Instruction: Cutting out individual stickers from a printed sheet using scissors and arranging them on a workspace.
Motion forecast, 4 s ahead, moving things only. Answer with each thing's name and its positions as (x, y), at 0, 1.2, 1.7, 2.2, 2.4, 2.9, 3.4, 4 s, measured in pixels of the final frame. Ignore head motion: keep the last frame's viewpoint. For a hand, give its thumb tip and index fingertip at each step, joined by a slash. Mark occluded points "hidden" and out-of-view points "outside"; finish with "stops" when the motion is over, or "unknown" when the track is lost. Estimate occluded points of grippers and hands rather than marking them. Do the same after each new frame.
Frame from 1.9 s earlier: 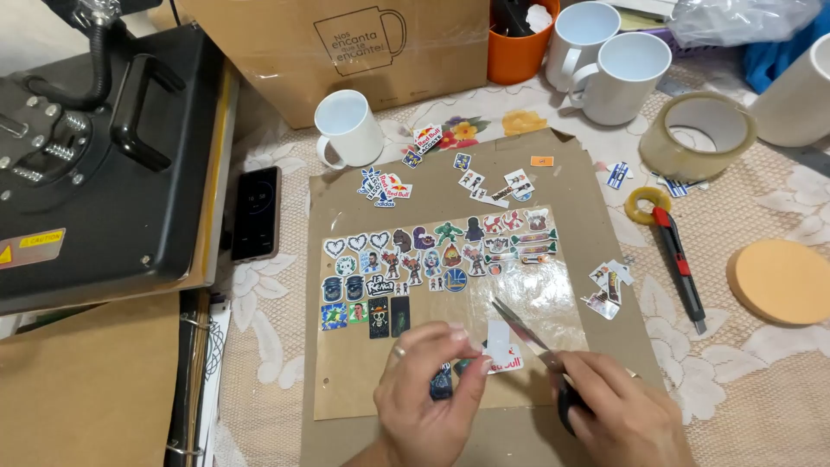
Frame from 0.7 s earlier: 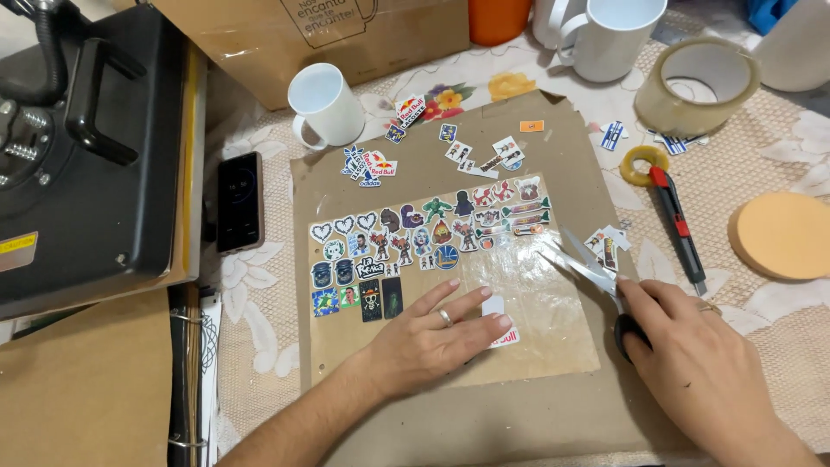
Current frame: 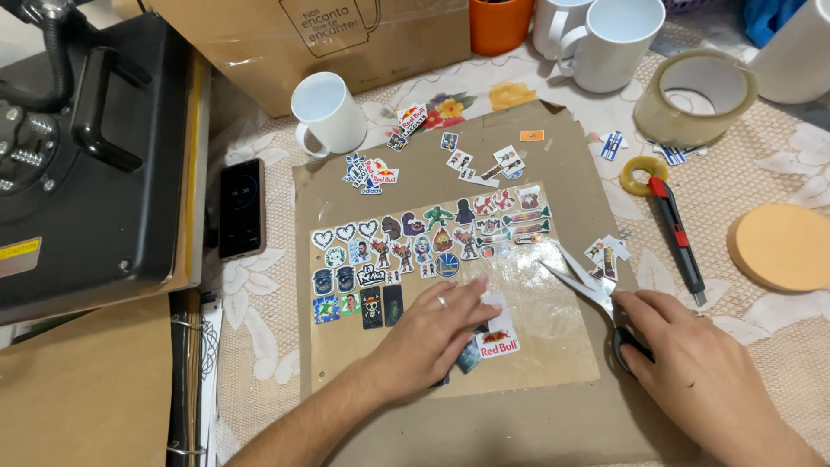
black-handled scissors: (602, 300) (497, 256) stops
black sticker with green figure: hidden (425, 370) (424, 325) (424, 294) (428, 294) (424, 291) (421, 292) (415, 290)
bunch of blue Stay Weird stickers: (464, 359) (428, 356) stops
left hand: (474, 332)/(483, 279) (412, 376)/(363, 316) (405, 338)/(357, 275) (406, 316)/(358, 264) (405, 316)/(366, 277) (440, 343)/(401, 283) (444, 354)/(407, 286) (435, 348)/(388, 270)
right hand: (628, 351)/(620, 299) (438, 371)/(433, 367) (434, 324)/(440, 331) (428, 271)/(445, 287) (430, 270)/(438, 286) (430, 267)/(435, 285) (429, 270)/(434, 285) (432, 256)/(451, 242)

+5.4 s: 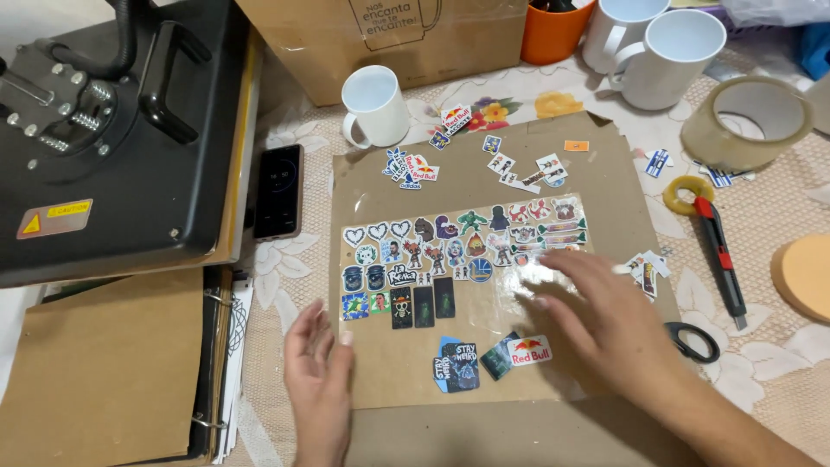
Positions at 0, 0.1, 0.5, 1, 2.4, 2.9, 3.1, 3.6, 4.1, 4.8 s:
brown sheet covered with stickers: (469, 302) (469, 302) (469, 302) (478, 302) (569, 227) outside (773, 287) (290, 120) (178, 53) (199, 61)
Red Bull sticker: (529, 350) (529, 350) (519, 349) (540, 349) hidden hidden hidden hidden (285, 67) (285, 67)
bunch of blue Stay Weird stickers: (456, 365) (456, 365) (456, 365) (465, 358) hidden (586, 280) stops
left hand: (349, 339)/(318, 303) (318, 343)/(300, 316) (321, 331)/(303, 304) (351, 306)/(284, 268) (352, 264)/(258, 183) (615, 297)/(556, 143) (464, 263)/(372, 136) (27, 151)/outside outside outside
right hand: (546, 302)/(540, 261) (585, 318)/(585, 282) (514, 395)/(513, 322) (461, 451)/(441, 368) (822, 255)/(823, 201) unknown

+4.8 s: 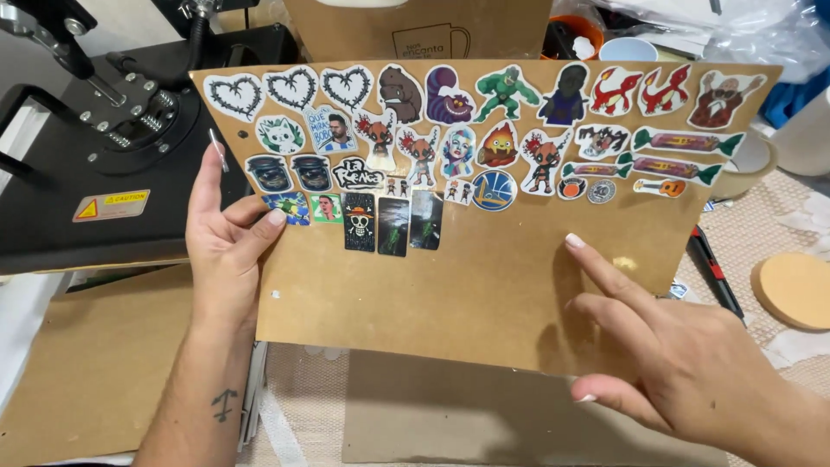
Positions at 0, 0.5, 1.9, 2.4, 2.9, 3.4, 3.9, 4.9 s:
brown sheet covered with stickers: (477, 227) (480, 231) (481, 224) (485, 216) (495, 215) (499, 208) (511, 226) (559, 230)
left hand: (280, 215)/(215, 151) (284, 218)/(222, 152) (297, 220)/(234, 160) (301, 210)/(239, 148) (308, 205)/(249, 147) (313, 208)/(258, 149) (319, 214)/(264, 156) (361, 290)/(327, 214)
right hand: (573, 389)/(590, 318) (541, 365)/(552, 288) (533, 425)/(532, 350) (525, 438)/(520, 380) (597, 363)/(551, 355) (550, 366)/(516, 371) (497, 377)/(476, 359) (582, 319)/(571, 336)

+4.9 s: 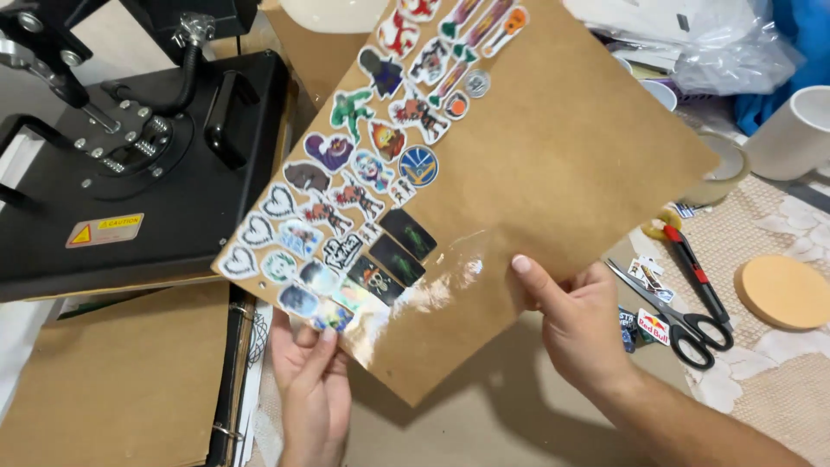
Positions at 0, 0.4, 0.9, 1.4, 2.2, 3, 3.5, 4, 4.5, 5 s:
black-handled scissors: (672, 317) (672, 317) (672, 317) (672, 317) (648, 269) (523, 298) (488, 354) (434, 351) (440, 341) (466, 336)
brown sheet covered with stickers: (467, 195) (452, 267) (448, 290) (362, 234) (334, 216) (343, 216) (336, 225) (337, 235) (342, 237) (350, 235)
left hand: (332, 331)/(283, 283) (355, 372)/(327, 290) (389, 333)/(333, 276) (308, 299)/(252, 261) (270, 280)/(214, 236) (259, 274)/(214, 225) (252, 284)/(212, 236) (256, 297)/(218, 249) (262, 299)/(224, 251) (269, 296)/(232, 243)
right hand: (521, 260)/(526, 281) (547, 275)/(524, 252) (529, 221)/(515, 179) (731, 262)/(724, 241) (722, 302)/(710, 269) (683, 310)/(613, 302) (573, 384)/(576, 367) (560, 385)/(543, 350) (564, 380)/(568, 374) (573, 387)/(579, 382)

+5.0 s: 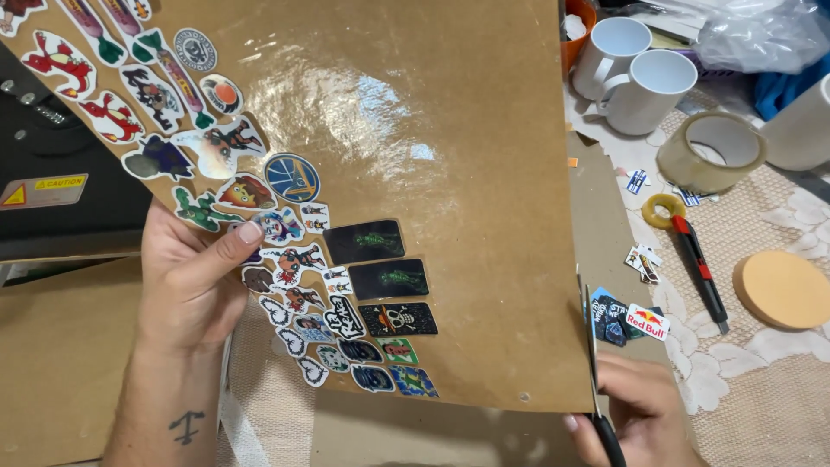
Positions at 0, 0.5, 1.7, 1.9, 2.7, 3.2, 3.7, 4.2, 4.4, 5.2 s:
black-handled scissors: (595, 389) (598, 399) (602, 386) (604, 385) (601, 383) (603, 371) (602, 365) (600, 362) (602, 363) (615, 359)
brown sheet covered with stickers: (370, 182) (374, 185) (385, 199) (393, 207) (401, 217) (411, 227) (417, 237) (416, 234) (418, 235) (442, 253)
left hand: (259, 227)/(223, 148) (263, 228)/(228, 153) (285, 237)/(264, 170) (296, 246)/(276, 177) (300, 252)/(284, 187) (309, 264)/(283, 200) (316, 272)/(291, 208) (318, 271)/(293, 207) (320, 268)/(301, 207) (335, 289)/(314, 227)
right hand: (567, 409)/(567, 401) (561, 412)/(558, 392) (580, 438)/(565, 407) (575, 420)/(564, 397) (591, 412)/(563, 396) (566, 391)/(569, 402) (563, 384)/(574, 399) (567, 381)/(579, 402) (568, 384)/(583, 403) (570, 379)/(581, 385)

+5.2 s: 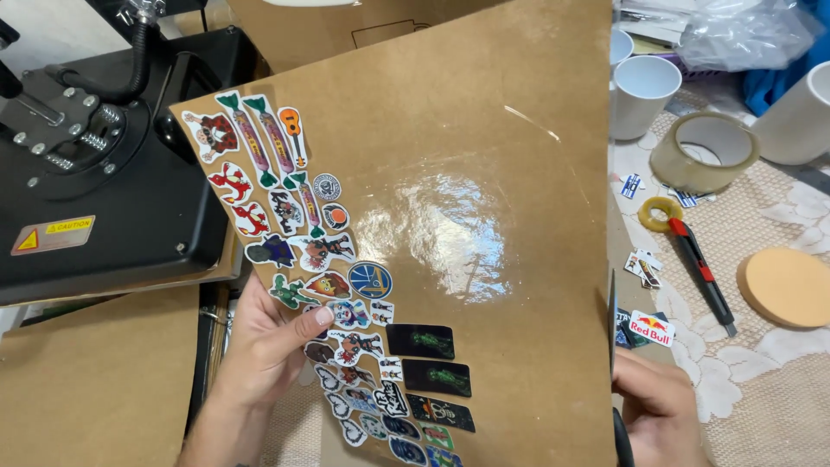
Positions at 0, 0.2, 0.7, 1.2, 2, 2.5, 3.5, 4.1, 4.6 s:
black-handled scissors: (613, 370) (613, 369) (610, 364) (614, 367) (612, 343) (609, 339) (626, 324) (628, 321) (632, 335)
brown sheet covered with stickers: (434, 272) (434, 272) (436, 272) (439, 277) (450, 291) (449, 288) (466, 305) (466, 308) (470, 319)
left hand: (331, 314)/(308, 254) (330, 315)/(307, 256) (333, 314)/(308, 253) (338, 316)/(314, 255) (346, 327)/(323, 272) (347, 325)/(325, 268) (358, 339)/(338, 285) (359, 340)/(337, 287) (362, 347)/(342, 292)
right hand: (568, 393)/(581, 398) (577, 385)/(589, 407) (574, 385)/(585, 404) (574, 384)/(577, 397) (569, 387)/(572, 375) (563, 378)/(584, 382) (580, 355)/(598, 374) (586, 352)/(589, 366) (578, 355)/(594, 357)

